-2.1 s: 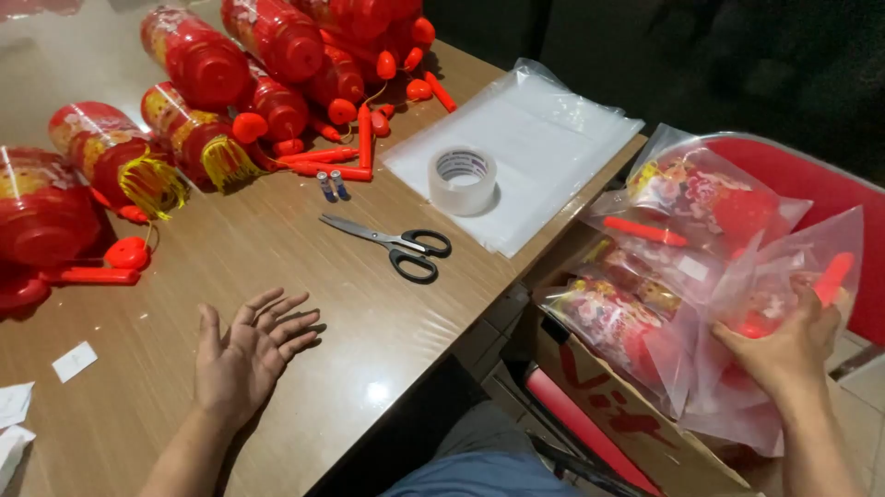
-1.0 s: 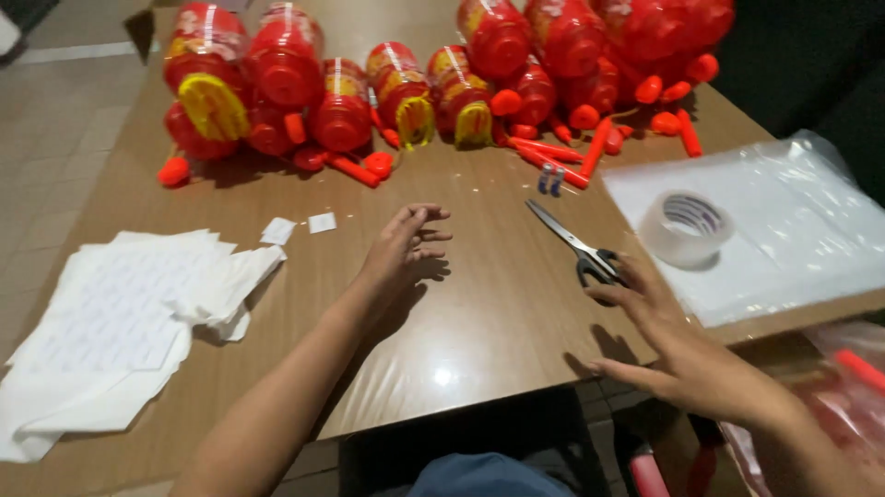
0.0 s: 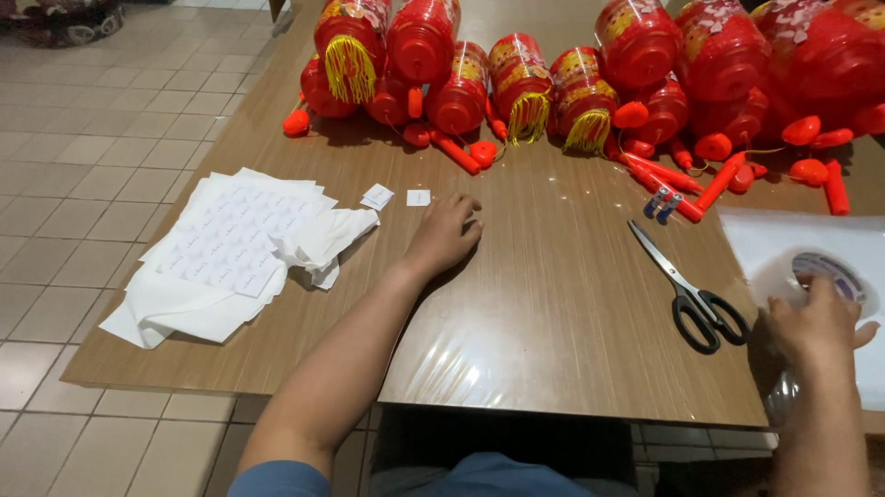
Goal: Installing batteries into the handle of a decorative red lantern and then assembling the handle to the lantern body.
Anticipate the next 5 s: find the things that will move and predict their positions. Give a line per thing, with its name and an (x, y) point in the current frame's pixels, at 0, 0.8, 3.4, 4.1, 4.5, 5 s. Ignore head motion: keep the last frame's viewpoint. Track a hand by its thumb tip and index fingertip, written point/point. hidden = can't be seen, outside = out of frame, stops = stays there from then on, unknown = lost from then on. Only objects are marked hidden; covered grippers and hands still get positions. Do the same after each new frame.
roll of clear tape: (812, 287) (563, 216) (565, 177) stops
clear plastic bag: (816, 297) (816, 297) (606, 343) (528, 320) (535, 322) (534, 314)
left hand: (479, 221)/(477, 214) (473, 232)/(472, 217) (455, 256)/(461, 250) (495, 315)/(496, 256) (484, 281)/(484, 240) (409, 239)/(399, 231)
right hand: (771, 298)/(799, 277) (559, 244)/(559, 213) (852, 238)/(856, 224) (681, 237)/(684, 234) (543, 311)/(553, 276) (547, 305)/(561, 271)

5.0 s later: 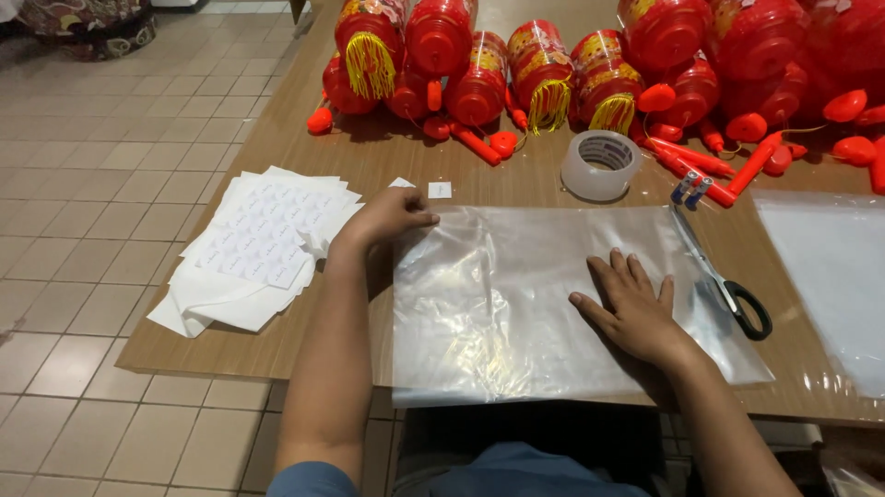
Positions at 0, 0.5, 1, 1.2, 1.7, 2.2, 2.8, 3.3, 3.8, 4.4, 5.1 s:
black-handled scissors: (720, 279) (720, 279) (720, 279) (720, 279) (720, 279) (715, 286) (738, 291) (761, 273) stops
red lantern with yellow tassel: (440, 30) (440, 30) (440, 30) (440, 30) (440, 30) (440, 30) (440, 30) (440, 30) (440, 30) outside (497, 4)
red tubular lantern handle: (476, 145) (476, 145) (476, 145) (476, 145) (476, 145) (476, 145) (476, 145) (476, 145) (476, 145) (473, 124) (507, 137)
left hand: (436, 224)/(427, 217) (427, 198)/(424, 198) (417, 196)/(416, 183) (437, 193)/(431, 165) (491, 283)/(477, 220) (483, 282)/(477, 218) (483, 276)/(482, 221) (473, 239)/(480, 212) (475, 258)/(479, 237) (470, 254)/(470, 242) (465, 229)/(466, 218)
right hand: (574, 295)/(591, 261) (575, 292)/(593, 259) (575, 290)/(596, 261) (574, 288)/(597, 260) (630, 267)/(649, 245) (723, 292)/(731, 283) (779, 309)/(783, 299) (574, 184)/(577, 167) (423, 84)/(448, 70) (454, 41)/(458, 47) outside

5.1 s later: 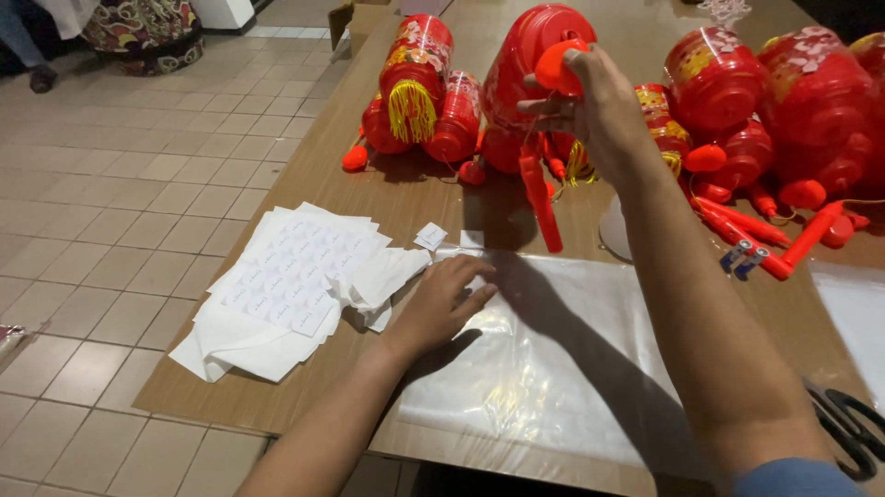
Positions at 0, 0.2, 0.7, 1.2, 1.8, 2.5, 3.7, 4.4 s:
red lantern with yellow tassel: (536, 72) (559, 126) (556, 198) (553, 222) (568, 228) (575, 225) stops
red tubular lantern handle: (541, 200) (540, 248) (534, 278) (534, 279) (521, 271) (553, 322) (551, 315) (550, 309)
red handle cap with heart ornament: hidden hidden (556, 237) (565, 257) (547, 240) (590, 303) (587, 297) (599, 294)
left hand: (493, 289)/(494, 275) (513, 292)/(513, 265) (542, 295)/(546, 287) (537, 293)/(543, 284) (534, 300)/(524, 274) (574, 362)/(570, 358) (567, 336)/(553, 318) (562, 330)/(560, 310)
right hand: (568, 58)/(551, 64) (600, 97)/(553, 113) (662, 190)/(584, 207) (624, 275)/(587, 278) (584, 298)/(565, 324) (560, 288)/(579, 334) (559, 283)/(581, 332) (575, 279)/(591, 329)

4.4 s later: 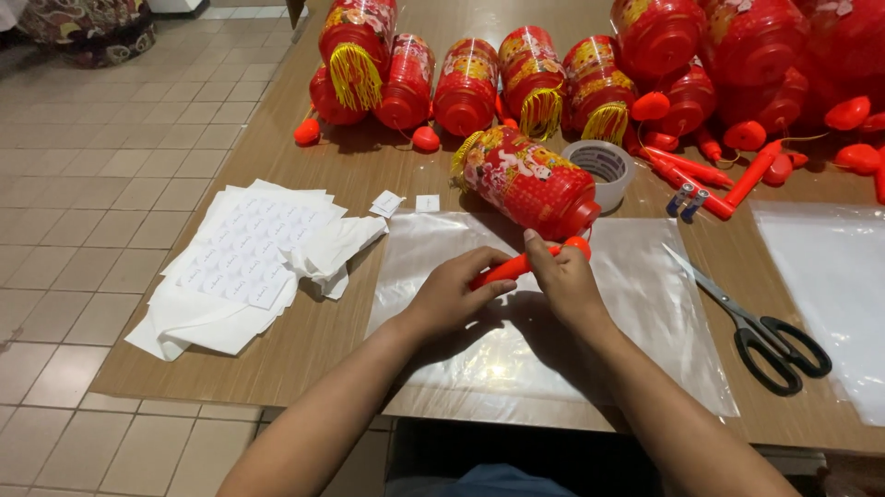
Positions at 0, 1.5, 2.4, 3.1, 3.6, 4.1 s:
red tubular lantern handle: (507, 269) (508, 274) (506, 277) (460, 253) (466, 254) (472, 254)
red handle cap with heart ornament: (552, 250) (549, 251) (551, 252) (514, 309) (500, 295) (500, 295)
left hand: (514, 286)/(514, 267) (518, 289)/(517, 261) (517, 292)/(518, 272) (465, 233)/(477, 229) (480, 244)/(487, 238) (487, 252)/(492, 244)
right hand: (524, 235)/(541, 284) (523, 236)/(534, 285) (525, 236)/(534, 286) (507, 300)/(549, 326) (677, 171)/(709, 163) (671, 187)/(678, 188)

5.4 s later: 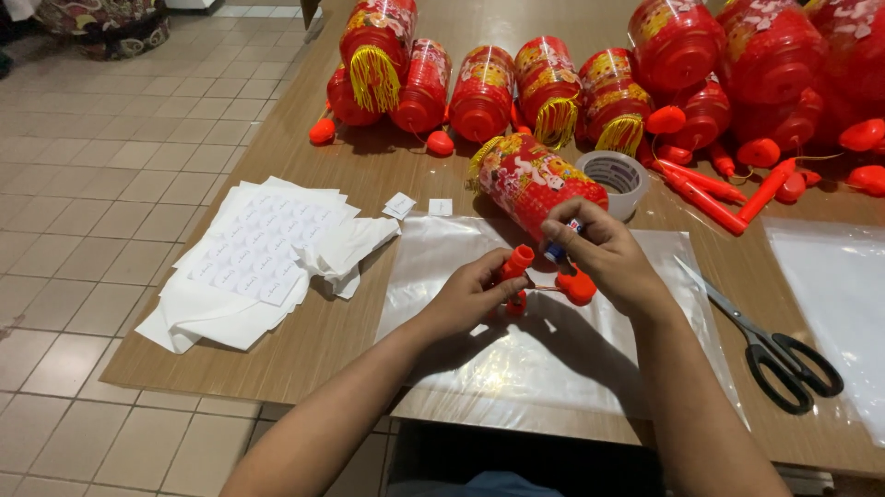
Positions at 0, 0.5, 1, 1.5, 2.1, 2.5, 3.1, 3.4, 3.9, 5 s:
red tubular lantern handle: (510, 271) (511, 273) (509, 265) (492, 247) (508, 264) (512, 270) (511, 278) (511, 276) (512, 280) (509, 291)
red handle cap with heart ornament: (517, 304) (517, 304) (517, 304) (517, 300) (547, 265) (543, 271) (539, 278) (530, 278) (539, 279) (534, 289)
blue and silver battery: (561, 242) (552, 243) (532, 248) (510, 228) (531, 265) hidden hidden hidden hidden hidden
left hand: (526, 282)/(534, 267) (525, 287)/(531, 272) (526, 276)/(530, 261) (505, 254)/(503, 233) (511, 279)/(516, 254) (509, 287)/(517, 262) (508, 301)/(517, 271) (508, 297)/(517, 269) (511, 293)/(517, 280) (510, 295)/(521, 296)
right hand: (547, 230)/(538, 221) (548, 250)/(529, 224) (549, 239)/(523, 228) (526, 308)/(509, 288) (536, 286)/(526, 256) (535, 290)/(525, 262) (526, 293)/(520, 274) (523, 286)/(513, 283) (527, 297)/(522, 281) (521, 308)/(519, 287)

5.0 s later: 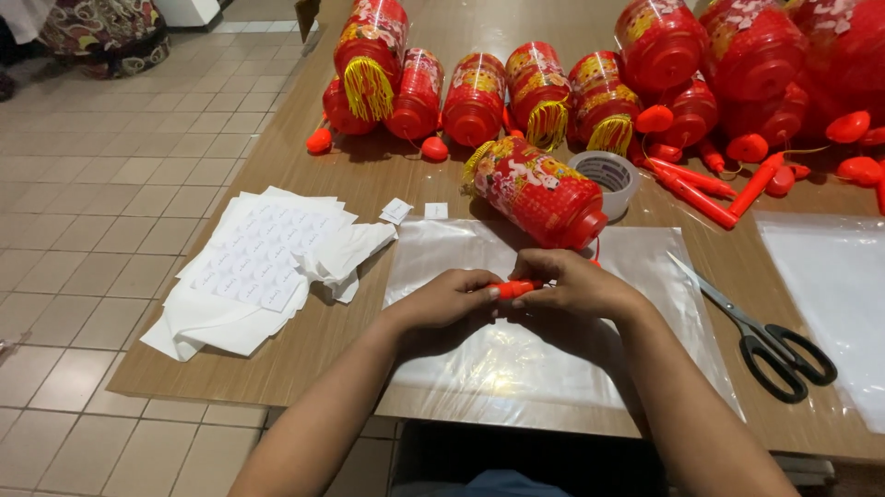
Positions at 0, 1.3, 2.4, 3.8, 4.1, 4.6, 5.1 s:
red tubular lantern handle: (503, 290) (503, 273) (497, 270) (502, 270) stops
red handle cap with heart ornament: (527, 287) (528, 271) (523, 271) (532, 269) stops
left hand: (504, 294)/(515, 295) (501, 278)/(503, 262) (498, 281)/(494, 263) (501, 284)/(498, 269) (496, 285)/(495, 269) (492, 279)/(496, 263) (496, 267)/(497, 266)
right hand: (515, 306)/(513, 286) (517, 284)/(516, 273) (517, 265)/(516, 285) (516, 279)/(510, 275) (515, 286)/(511, 274) (518, 281)/(517, 260) (512, 281)/(509, 278)

